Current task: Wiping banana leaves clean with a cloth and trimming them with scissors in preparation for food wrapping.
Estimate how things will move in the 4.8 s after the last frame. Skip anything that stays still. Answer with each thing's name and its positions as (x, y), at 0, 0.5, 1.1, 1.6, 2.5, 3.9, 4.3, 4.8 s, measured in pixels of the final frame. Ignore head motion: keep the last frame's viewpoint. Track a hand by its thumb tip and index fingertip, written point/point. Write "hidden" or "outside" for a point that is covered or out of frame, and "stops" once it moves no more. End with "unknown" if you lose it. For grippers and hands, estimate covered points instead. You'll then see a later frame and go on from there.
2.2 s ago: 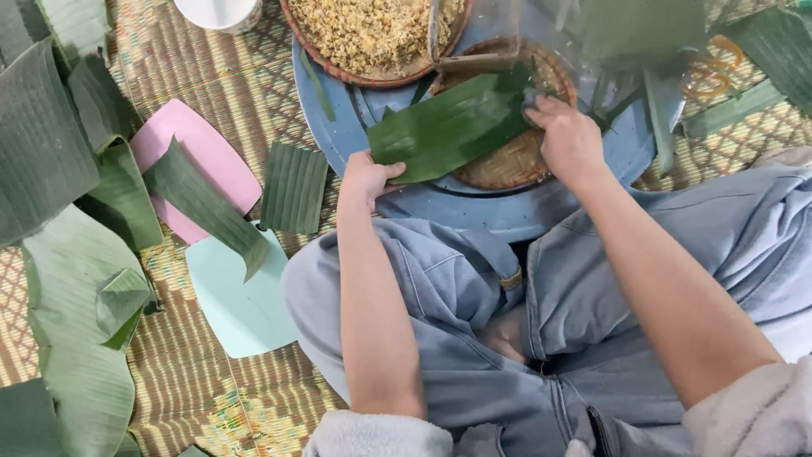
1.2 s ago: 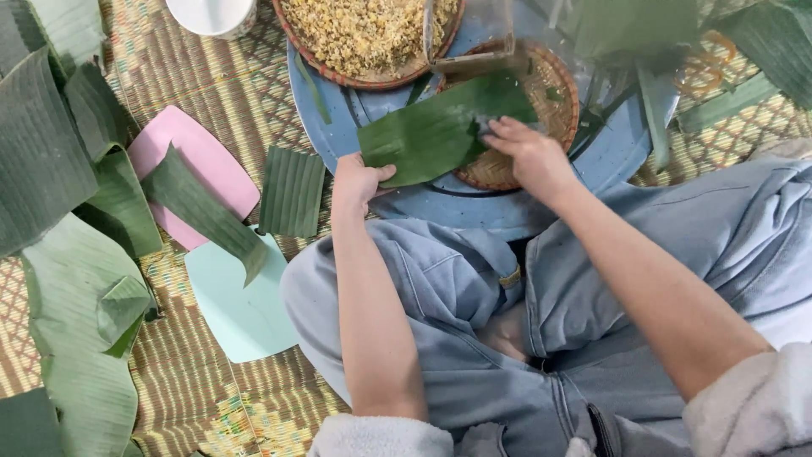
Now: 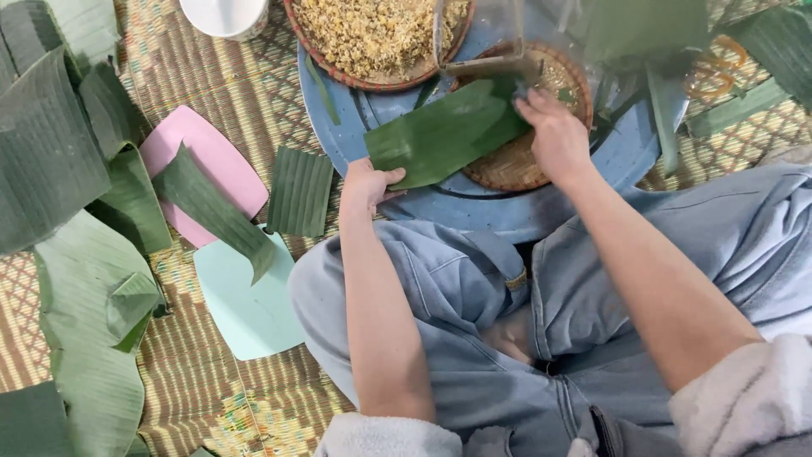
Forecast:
rectangular green banana leaf piece: (449, 131) (450, 133) (460, 133) (461, 135) (476, 123) (476, 129) (466, 115) (496, 117)
small grey cloth: (524, 90) (514, 94) (549, 102) (558, 116) (448, 130) (469, 143) (471, 148) (465, 123)
left hand: (402, 170)/(392, 161) (406, 173)/(395, 163) (405, 175)/(402, 165) (402, 174)/(400, 162) (404, 136)/(409, 137) (390, 126)/(410, 124) (380, 125)/(411, 121) (385, 128)/(420, 117)
right hand: (543, 127)/(518, 103) (536, 131)/(506, 107) (564, 122)/(547, 91) (578, 114)/(559, 90) (476, 140)/(442, 137) (497, 161)/(468, 155) (502, 161)/(465, 157) (435, 143)/(397, 130)

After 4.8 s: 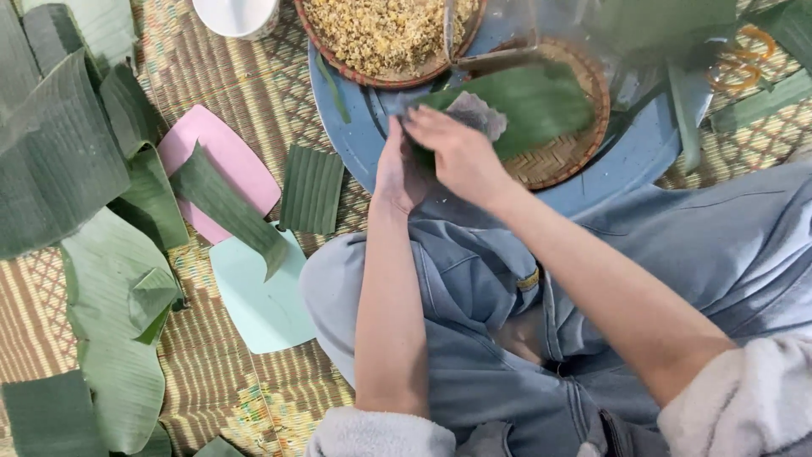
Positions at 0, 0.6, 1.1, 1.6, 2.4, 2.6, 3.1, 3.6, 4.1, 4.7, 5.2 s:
rectangular green banana leaf piece: (505, 110) (494, 123) (487, 123) (492, 134) (478, 142) (472, 145) (478, 147) (479, 148) (476, 134) (478, 109) (533, 123)
small grey cloth: (472, 118) (472, 168) (501, 114) (540, 115) (542, 97) (530, 108) (508, 118) (473, 137) (454, 164) (567, 114) (623, 116)
left hand: (392, 125)/(427, 113) (403, 121)/(421, 104) (397, 116)/(428, 117) (407, 137)/(416, 144) (396, 140)/(403, 150) (404, 140)/(397, 146) (413, 156)/(410, 152) (410, 155)/(406, 151) (407, 151)/(402, 149) (417, 172)/(403, 136) (393, 131)/(424, 117)
right hand: (441, 139)/(402, 126) (483, 185)/(445, 193) (507, 136)/(470, 113) (525, 132)/(498, 103) (532, 134)/(527, 91) (525, 141)/(508, 98) (509, 147)/(475, 122) (481, 154)/(445, 138) (465, 180)/(424, 174) (556, 127)/(540, 50) (578, 92)/(588, 109)

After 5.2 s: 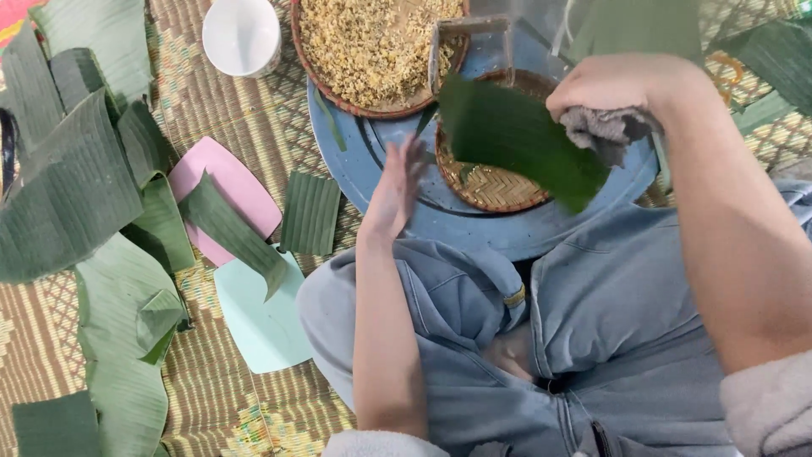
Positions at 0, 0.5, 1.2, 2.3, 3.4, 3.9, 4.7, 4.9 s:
rectangular green banana leaf piece: (520, 137) (508, 181) (513, 146) (505, 128) (509, 137) (504, 143) (484, 152) (497, 142)
small grey cloth: (604, 129) (593, 157) (425, 136) (438, 147) (451, 180) (448, 158) (545, 116) (446, 146)
left hand: (388, 146)/(419, 133) (381, 129)/(428, 127) (426, 175)/(419, 159) (411, 151)/(424, 144) (420, 149)/(414, 157) (416, 162)/(418, 151) (420, 169)/(415, 164) (426, 173)/(423, 169)
right hand: (560, 107)/(571, 124) (546, 155)/(516, 164) (426, 153)/(415, 130) (449, 181)/(412, 148) (472, 202)/(432, 203) (464, 186)/(424, 174) (543, 153)/(517, 120) (453, 180)/(415, 151)

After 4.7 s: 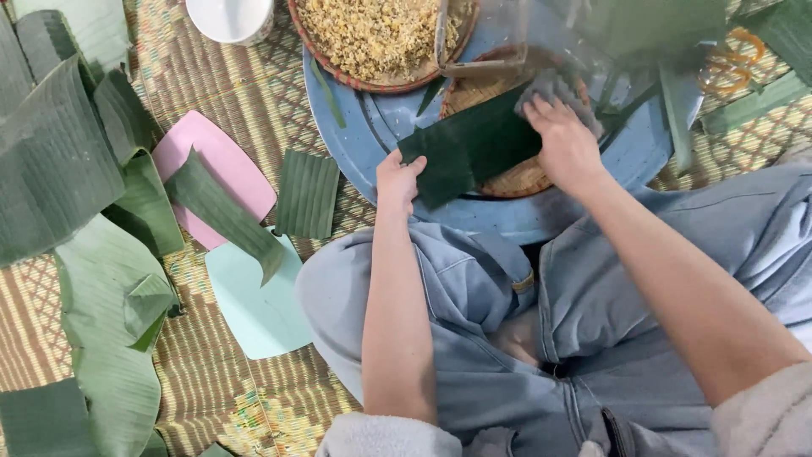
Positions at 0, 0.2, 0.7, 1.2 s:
rectangular green banana leaf piece: (488, 137) (503, 127) (489, 141) (475, 126)
small grey cloth: (556, 99) (452, 131) (536, 99) (544, 95)
left hand: (422, 156)/(417, 150) (428, 159)/(426, 155) (419, 161)/(421, 151) (437, 159)/(441, 154)
right hand: (552, 138)/(526, 103) (459, 167)/(419, 137) (513, 132)/(497, 97) (538, 138)/(528, 90)

